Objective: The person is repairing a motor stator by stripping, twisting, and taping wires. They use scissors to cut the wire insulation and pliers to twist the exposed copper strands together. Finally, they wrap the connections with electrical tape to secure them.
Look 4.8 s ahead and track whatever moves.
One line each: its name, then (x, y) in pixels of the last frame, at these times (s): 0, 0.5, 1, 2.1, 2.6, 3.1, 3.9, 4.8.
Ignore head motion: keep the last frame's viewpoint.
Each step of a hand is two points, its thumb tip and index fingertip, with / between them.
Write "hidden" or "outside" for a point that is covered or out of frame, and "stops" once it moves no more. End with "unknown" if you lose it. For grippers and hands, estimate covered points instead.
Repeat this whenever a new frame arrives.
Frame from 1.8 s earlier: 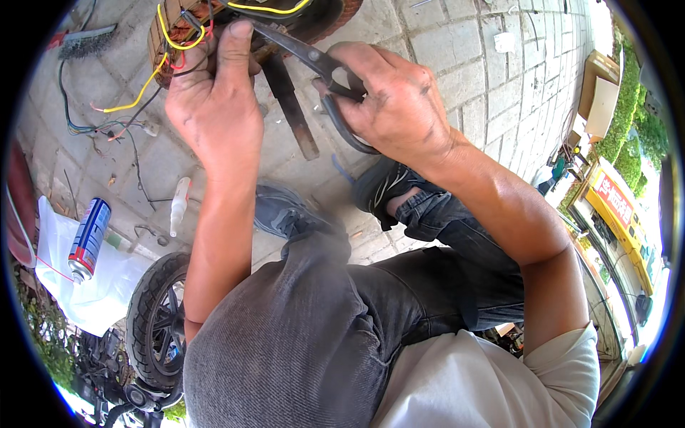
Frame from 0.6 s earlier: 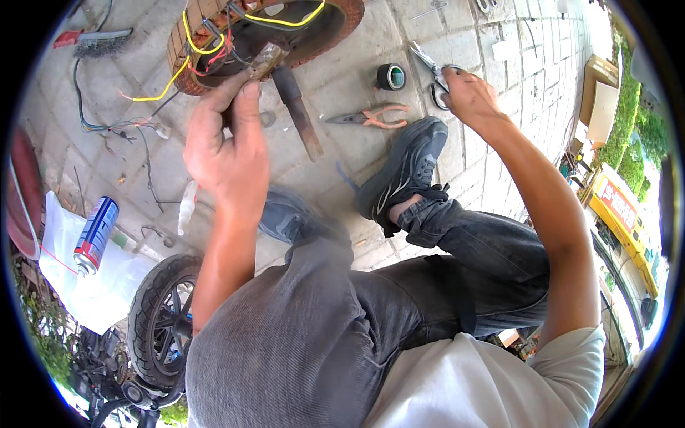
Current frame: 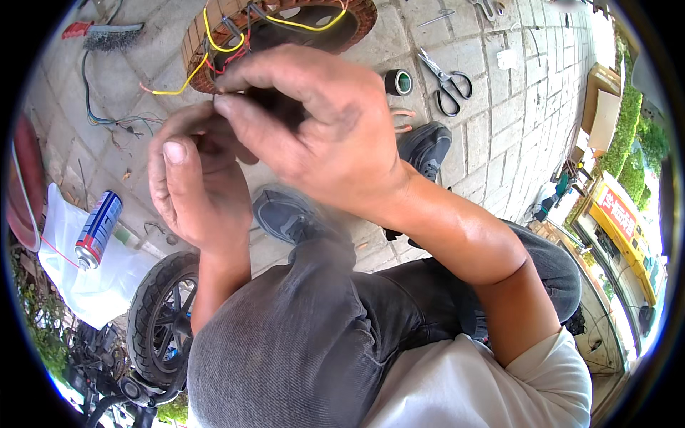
black stator wires: (214, 75) (239, 73) (242, 72) (248, 73) (251, 73) (243, 86) (246, 82) (247, 73)
left hand: (174, 138)/(194, 101) (255, 88)/(267, 75) (256, 89)/(273, 76) (253, 91)/(269, 76) (253, 92)/(268, 74) (245, 109)/(246, 81) (250, 103)/(257, 81) (252, 84)/(262, 79)
right hand: (239, 114)/(241, 90) (285, 107)/(286, 93) (328, 19)/(311, 26) (292, 109)/(293, 94) (291, 105)/(292, 90) (269, 108)/(267, 97) (282, 100)/(274, 98) (280, 98)/(292, 92)

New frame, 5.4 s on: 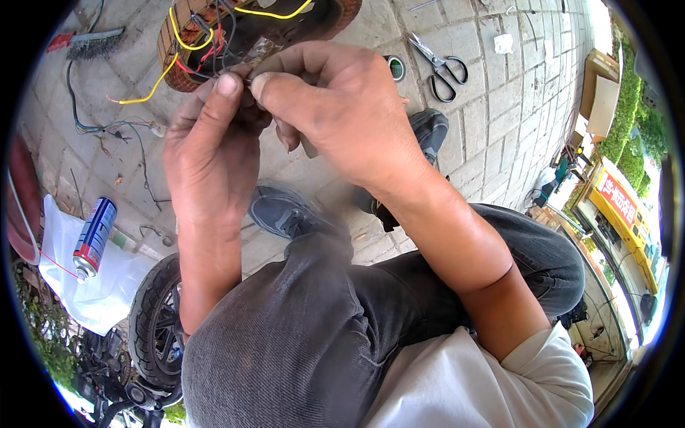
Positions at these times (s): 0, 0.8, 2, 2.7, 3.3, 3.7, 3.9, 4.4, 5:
left hand: (218, 87)/(248, 68) (212, 84)/(248, 70) (209, 78)/(241, 68) (204, 83)/(231, 69) (208, 85)/(227, 70) (209, 88)/(229, 71) (211, 89)/(228, 74) (217, 85)/(232, 75) (225, 82)/(238, 72)
right hand: (263, 83)/(261, 92) (261, 88)/(261, 101) (253, 87)/(254, 94) (244, 106)/(248, 80) (251, 91)/(257, 75) (249, 94)/(255, 83) (250, 95)/(253, 78) (253, 98)/(264, 93) (254, 89)/(272, 92)

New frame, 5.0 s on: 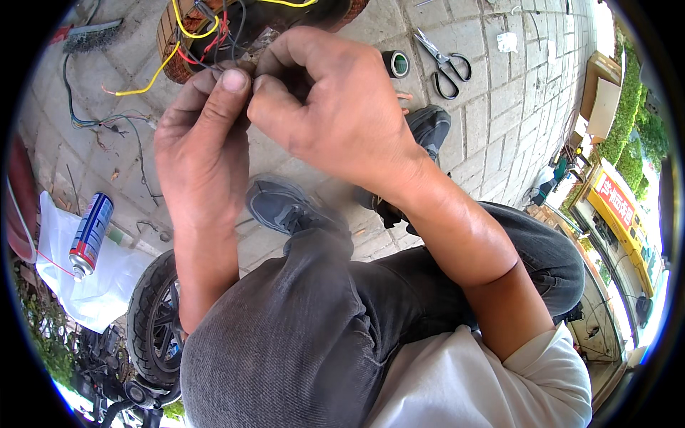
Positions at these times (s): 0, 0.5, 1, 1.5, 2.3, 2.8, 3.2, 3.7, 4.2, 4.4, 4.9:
left hand: (225, 75)/(239, 66) (214, 84)/(238, 69) (214, 85)/(232, 70) (217, 82)/(231, 69) (211, 84)/(229, 69) (212, 80)/(229, 67) (216, 77)/(231, 70) (214, 71)/(231, 67) (216, 75)/(232, 63) (226, 75)/(224, 60) (241, 57)/(234, 47)
right hand: (256, 84)/(274, 86) (276, 91)/(272, 75) (258, 89)/(268, 72) (258, 89)/(275, 60) (253, 103)/(267, 72) (274, 77)/(280, 78) (266, 85)/(271, 103) (268, 82)/(266, 96) (259, 93)/(266, 81) (261, 72)/(269, 59) (259, 42)/(266, 31)

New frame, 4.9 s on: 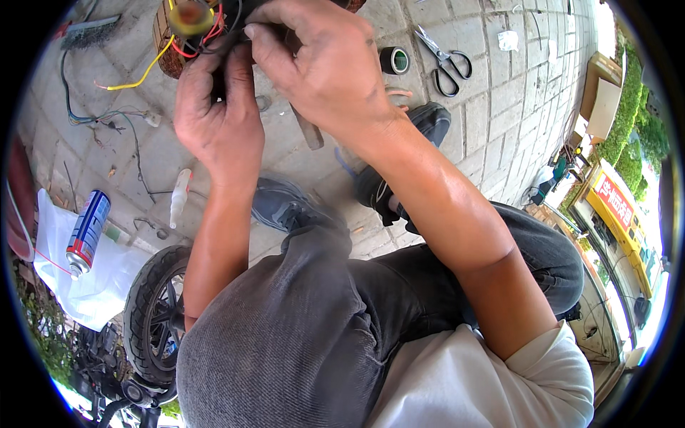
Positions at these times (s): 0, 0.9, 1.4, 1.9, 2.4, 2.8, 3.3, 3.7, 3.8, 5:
left hand: (240, 50)/(233, 40) (236, 49)/(229, 40) (255, 56)/(234, 48) (237, 54)/(222, 49) (239, 53)/(224, 54) (237, 52)/(225, 49) (233, 45)/(232, 45) (226, 48)/(228, 43) (229, 53)/(230, 45) (226, 56)/(236, 49)
right hand: (259, 34)/(266, 23) (253, 50)/(266, 41) (258, 35)/(254, 51) (250, 35)/(235, 40) (252, 40)/(245, 48) (256, 35)/(252, 45) (253, 46)/(252, 36) (250, 51)/(250, 42) (250, 49)/(250, 40) (251, 36)/(250, 32)

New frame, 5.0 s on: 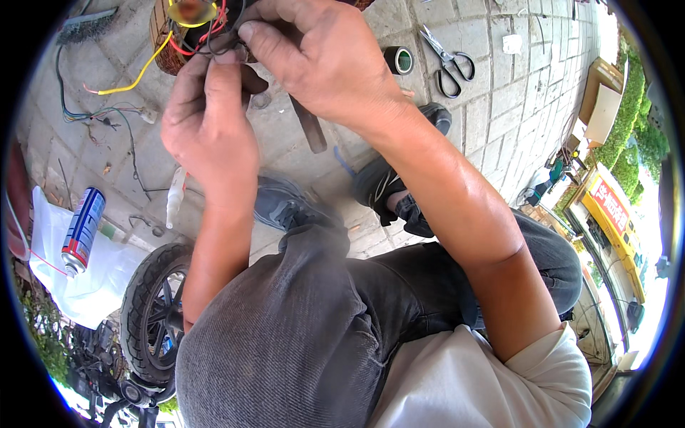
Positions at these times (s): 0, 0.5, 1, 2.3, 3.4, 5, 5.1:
left hand: (226, 53)/(237, 46) (226, 46)/(226, 27) (229, 45)/(234, 34) (236, 50)/(226, 39) (232, 46)/(232, 31) (229, 45)/(233, 38) (228, 45)/(232, 37)
right hand: (253, 33)/(252, 27) (233, 22)/(247, 10) (256, 30)/(253, 2) (253, 27)/(253, 35) (240, 32)/(246, 50) (273, 40)/(276, 32) (269, 45)/(273, 35)

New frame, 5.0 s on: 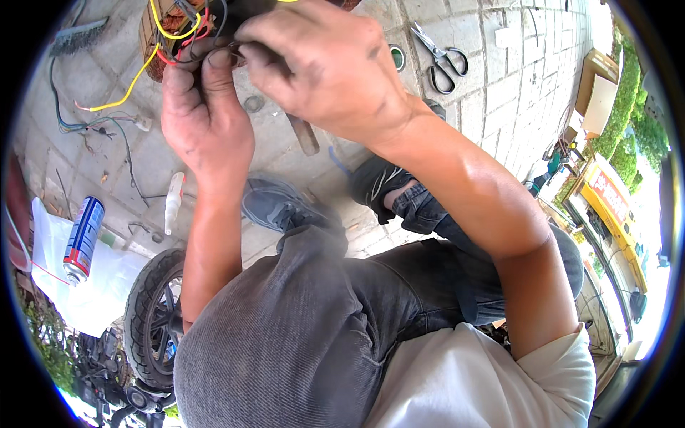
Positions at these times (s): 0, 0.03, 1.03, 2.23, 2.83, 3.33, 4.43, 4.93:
orange-handled needle-nose pliers: (330, 105) (330, 105) (330, 105) (370, 108) (332, 46) (328, 46) (335, 59) (331, 49)
right hand: (261, 45)/(265, 36) (258, 49)/(262, 39) (262, 51)/(250, 30) (391, 123)/(377, 100) (376, 80)/(371, 49) (366, 68)/(376, 50) (376, 56)/(338, 94) (380, 84)/(374, 59)

